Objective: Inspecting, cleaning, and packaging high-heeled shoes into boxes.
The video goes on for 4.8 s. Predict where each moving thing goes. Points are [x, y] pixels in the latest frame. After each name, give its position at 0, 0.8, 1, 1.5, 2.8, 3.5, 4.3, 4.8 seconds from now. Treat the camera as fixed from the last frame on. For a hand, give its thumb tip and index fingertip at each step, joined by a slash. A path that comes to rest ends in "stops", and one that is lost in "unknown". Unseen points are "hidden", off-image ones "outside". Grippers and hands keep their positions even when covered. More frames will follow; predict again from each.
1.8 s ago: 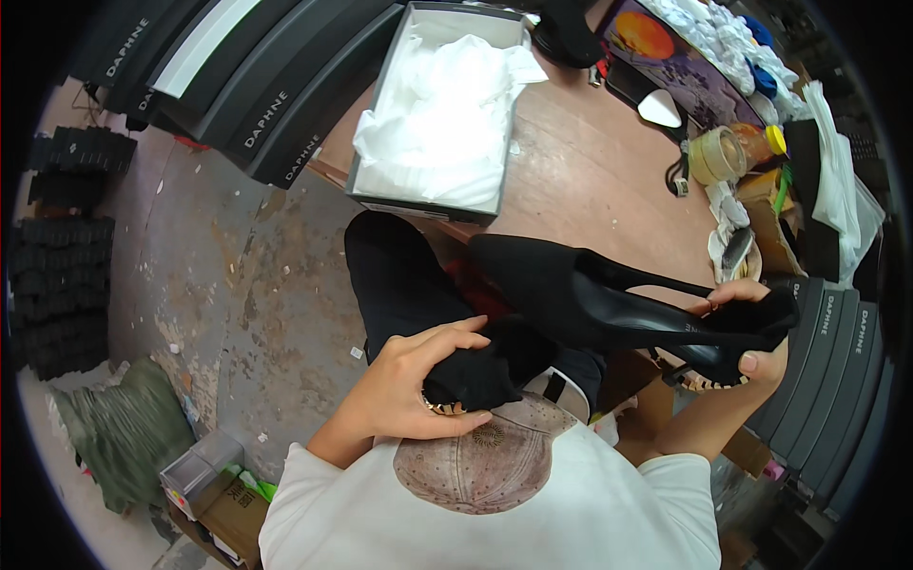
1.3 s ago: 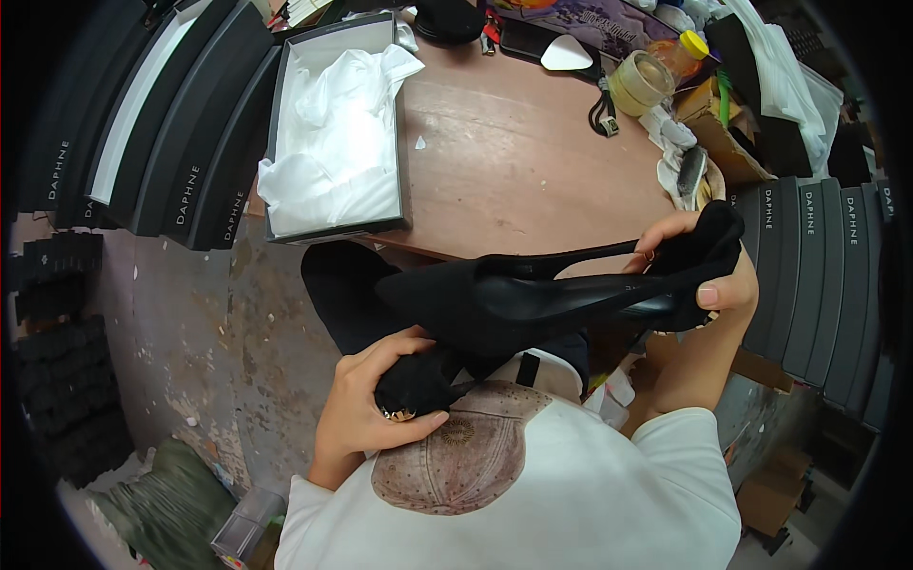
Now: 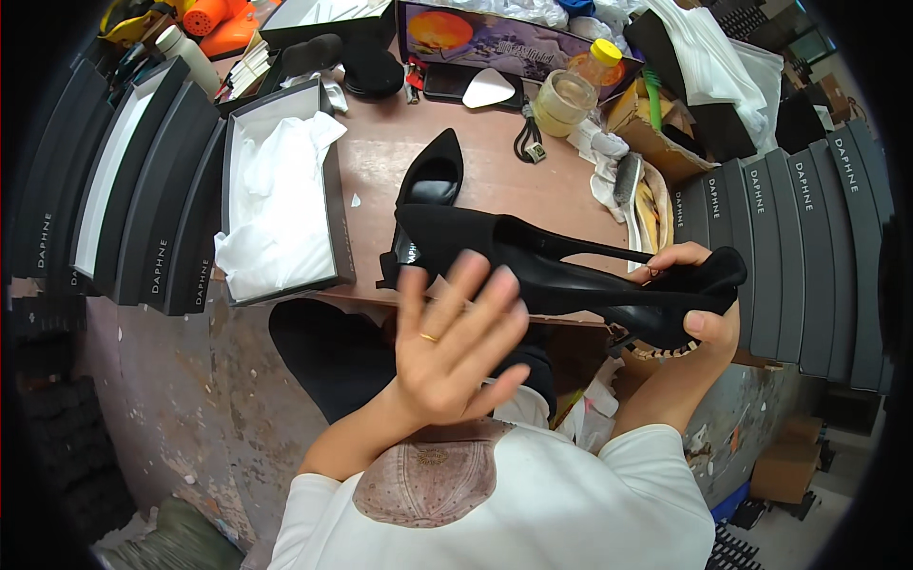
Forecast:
black high-heeled shoe: [571, 274] [526, 213] [526, 220] [521, 242] [481, 232] [501, 232] stops
black high-heeled shoe: [429, 188] [421, 217] [421, 226] [428, 264] [418, 245] [420, 230] stops
yellow fleece insole with blue stain: [660, 204] [660, 204] [660, 204] [660, 204] [660, 204] [660, 204] [694, 225] [678, 202]
yellow fleece insole with pink stain: [646, 217] [646, 217] [646, 217] [646, 217] [646, 217] [646, 217] [646, 217] [649, 238]
left hand: [501, 367]/[479, 327] [434, 290]/[397, 256] [438, 301]/[401, 284] [384, 330]/[411, 306] [407, 328]/[443, 334] [414, 377]/[411, 359] [508, 376]/[514, 354] [518, 380]/[523, 362]
right hand: [690, 318]/[651, 253] [541, 312]/[572, 283] [528, 315]/[561, 301] [569, 308]/[544, 298] [503, 334]/[464, 346] [547, 333]/[542, 333] [709, 220]/[698, 209] [636, 220]/[644, 211]

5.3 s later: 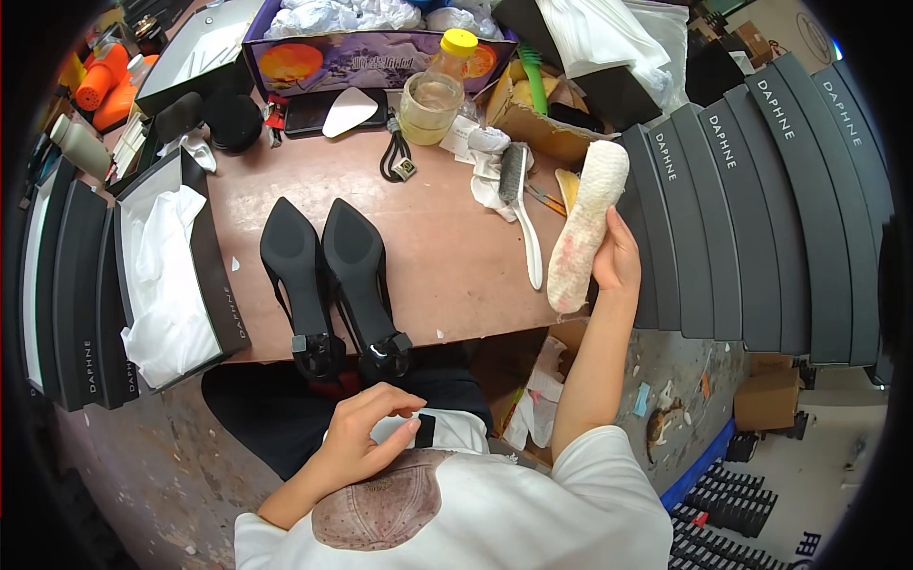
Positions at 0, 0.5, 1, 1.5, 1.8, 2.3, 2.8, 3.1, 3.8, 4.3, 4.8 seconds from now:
black high-heeled shoe: [359, 285] [359, 285] [359, 285] [359, 285] [359, 285] [359, 285] [359, 285] [359, 285] [396, 255] [402, 260] [406, 326]
yellow fleece insole with blue stain: [568, 187] [571, 190] [593, 237] [429, 342] [415, 340] [440, 343] [410, 346] [406, 354] [526, 255] [465, 28] [589, 92]
yellow fleece insole with pink stain: [585, 228] [522, 215] stops
plastic bottle with yellow cap: [449, 64] [449, 64] [449, 64] [449, 64] [449, 64] [449, 64] [449, 64] [449, 64] [449, 64] [438, 64] [515, 48]
left hand: [414, 422]/[417, 403] [423, 428]/[427, 407] [450, 408]/[450, 348] [405, 293]/[410, 286] [387, 284]/[393, 281] [402, 303]/[411, 305] [378, 287]/[381, 272] [354, 268]/[358, 258] [455, 319]/[428, 280] [435, 326]/[400, 286] [396, 365]/[437, 341]
right hand: [610, 207]/[596, 194] [567, 187]/[578, 183] [645, 209]/[637, 199] [475, 281]/[448, 260] [464, 319]/[412, 285] [486, 289]/[403, 294] [415, 341]/[404, 301] [424, 354]/[389, 319] [550, 214]/[546, 198] [451, 44]/[465, 26] [608, 50]/[632, 61]

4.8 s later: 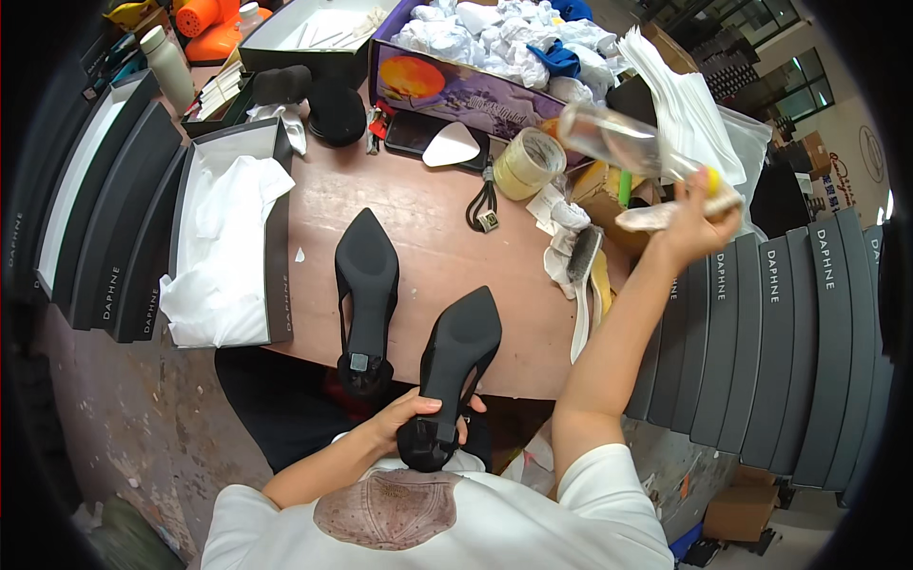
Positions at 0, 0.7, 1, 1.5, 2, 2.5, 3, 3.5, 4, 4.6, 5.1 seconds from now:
black high-heeled shoe: [452, 370] [437, 375] [432, 382] [436, 381] [432, 386] [424, 386] [425, 381] [423, 380] [424, 381] [422, 376] [428, 394]
yellow fleece insole with blue stain: [682, 212] [619, 98] [621, 141] [479, 289] [471, 318] [452, 367] [466, 384] [466, 362] [488, 304] [476, 364] [449, 347]
plastic bottle with yellow cap: [628, 145] [559, 132] [567, 138] stops
left hand: [437, 405]/[475, 391] [403, 377]/[447, 411] [397, 377]/[436, 420] [402, 393]/[433, 418] [401, 393]/[430, 419] [384, 390]/[425, 421] [373, 379]/[423, 408] [368, 381]/[418, 413] [368, 378]/[421, 405] [372, 374]/[424, 406] [407, 383]/[437, 415]
right hand: [703, 169]/[719, 183] [579, 103]/[612, 99] [611, 149]/[618, 139] [476, 304]/[474, 294] [465, 335]/[464, 326] [446, 389]/[447, 375] [468, 387]/[466, 373] [458, 378]/[458, 362] [478, 316]/[476, 305] [467, 389]/[466, 374] [449, 362]/[446, 356]

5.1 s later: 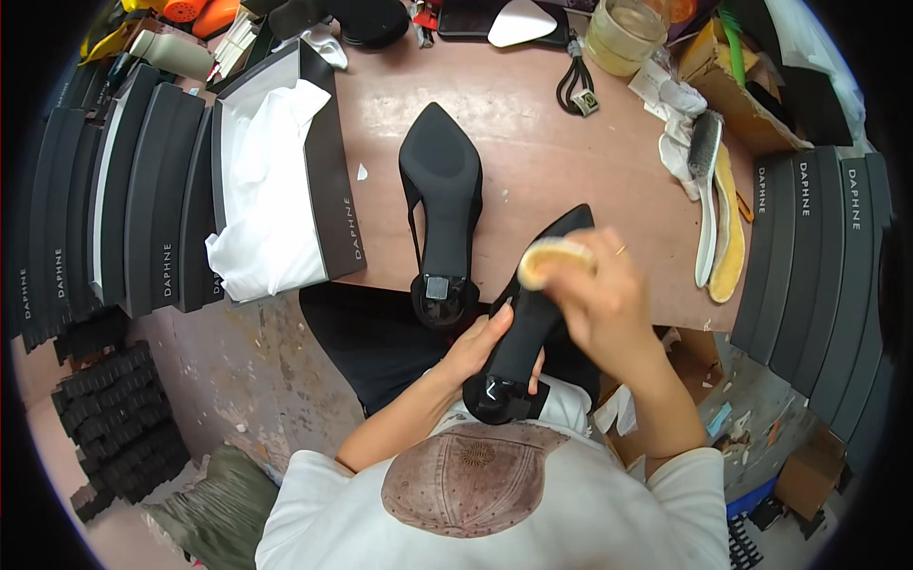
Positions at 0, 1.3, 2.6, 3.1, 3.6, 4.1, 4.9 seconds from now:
black high-heeled shoe: [528, 321] [619, 165] stops
black high-heeled shoe: [442, 211] [461, 199] [424, 323] [423, 307] [415, 306] [408, 312] [408, 331]
yellow fleece insole with blue stain: [552, 261] [624, 264] [431, 226] [463, 179] [444, 283] [433, 331] [398, 277]
left hand: [505, 305]/[540, 343] [476, 221]/[432, 185] [421, 342]/[444, 347] [406, 338]/[446, 333] [395, 328]/[441, 329] [383, 325]/[428, 337] [404, 326]/[442, 329]
right hand: [553, 280]/[549, 273] [631, 227]/[622, 213] [436, 252]/[427, 235] [459, 200]/[459, 186] [445, 299]/[439, 283] [433, 354]/[421, 337] [413, 258]/[409, 246]

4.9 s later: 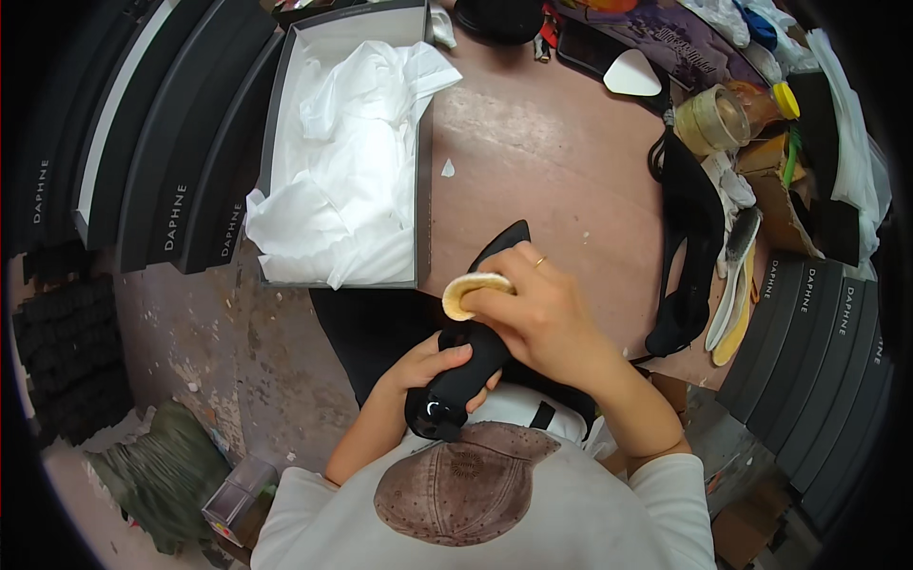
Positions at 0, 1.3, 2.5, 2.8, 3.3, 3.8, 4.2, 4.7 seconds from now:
black high-heeled shoe: [693, 239] [693, 239] [693, 239] [693, 239] [693, 239] [693, 239] [704, 260] [635, 298]
black high-heeled shoe: [465, 349] [489, 325] [489, 328] [486, 328] [489, 315] [540, 255] [529, 239] [520, 276]
yellow fleece insole with blue stain: [474, 294] [578, 300] [533, 248] [530, 269] [599, 302] [784, 298] [773, 308] [773, 308]
left hand: [465, 344]/[494, 350] [482, 342]/[504, 357] [480, 344]/[501, 359] [482, 343]/[502, 356] [477, 334]/[505, 342] [541, 336]/[560, 278] [554, 286]/[540, 247] [498, 340]/[557, 273]
right hand: [494, 277]/[496, 264] [548, 321]/[550, 302] [527, 263]/[531, 250] [532, 279]/[536, 268] [596, 324]/[602, 304] [765, 303]/[792, 297] [690, 304]/[711, 269] [578, 371]/[565, 399]

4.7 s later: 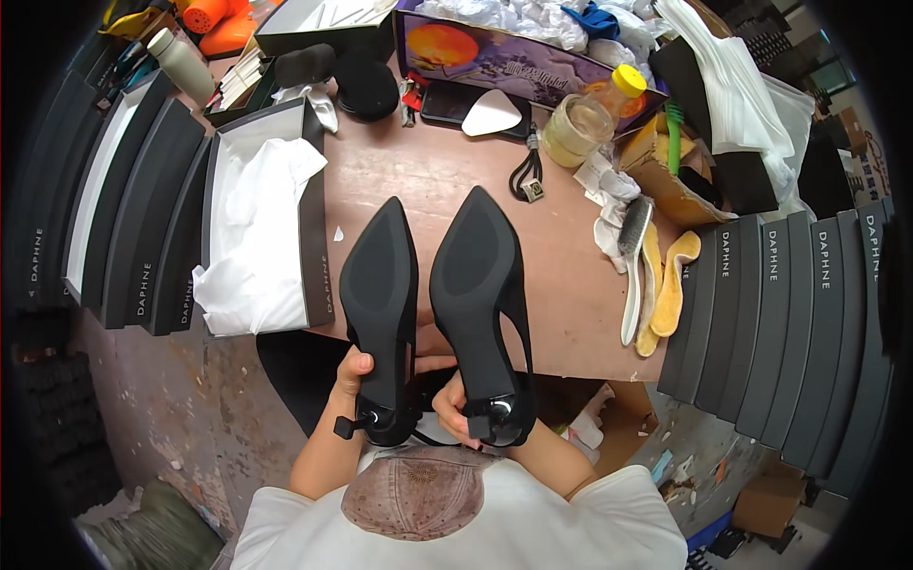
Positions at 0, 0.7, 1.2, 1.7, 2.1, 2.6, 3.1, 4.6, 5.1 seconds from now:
black high-heeled shoe: [479, 311] [480, 294] [478, 267] stops
black high-heeled shoe: [382, 313] [412, 308] [403, 273] [378, 289] [373, 307] [428, 300] [652, 226] [222, 459] [225, 488]
white-handled brush: [632, 261] [632, 261] [632, 261] [631, 236] [671, 231] [699, 281] [720, 286] [214, 411] [176, 432]
left hand: [367, 364]/[423, 307] [422, 322]/[439, 309] [420, 283]/[423, 272] [395, 297]/[409, 293] [395, 339]/[406, 316] [457, 332]/[496, 278] [675, 213]/[682, 224] [234, 477]/[245, 447] [240, 502]/[243, 479]
right hand: [465, 387]/[453, 412] [517, 385]/[491, 389] [597, 314]/[616, 299] [623, 273]/[632, 266] [659, 282]/[676, 239] [694, 274]/[691, 254] [712, 278]/[703, 256] [262, 431]/[211, 406] [213, 447]/[179, 427]

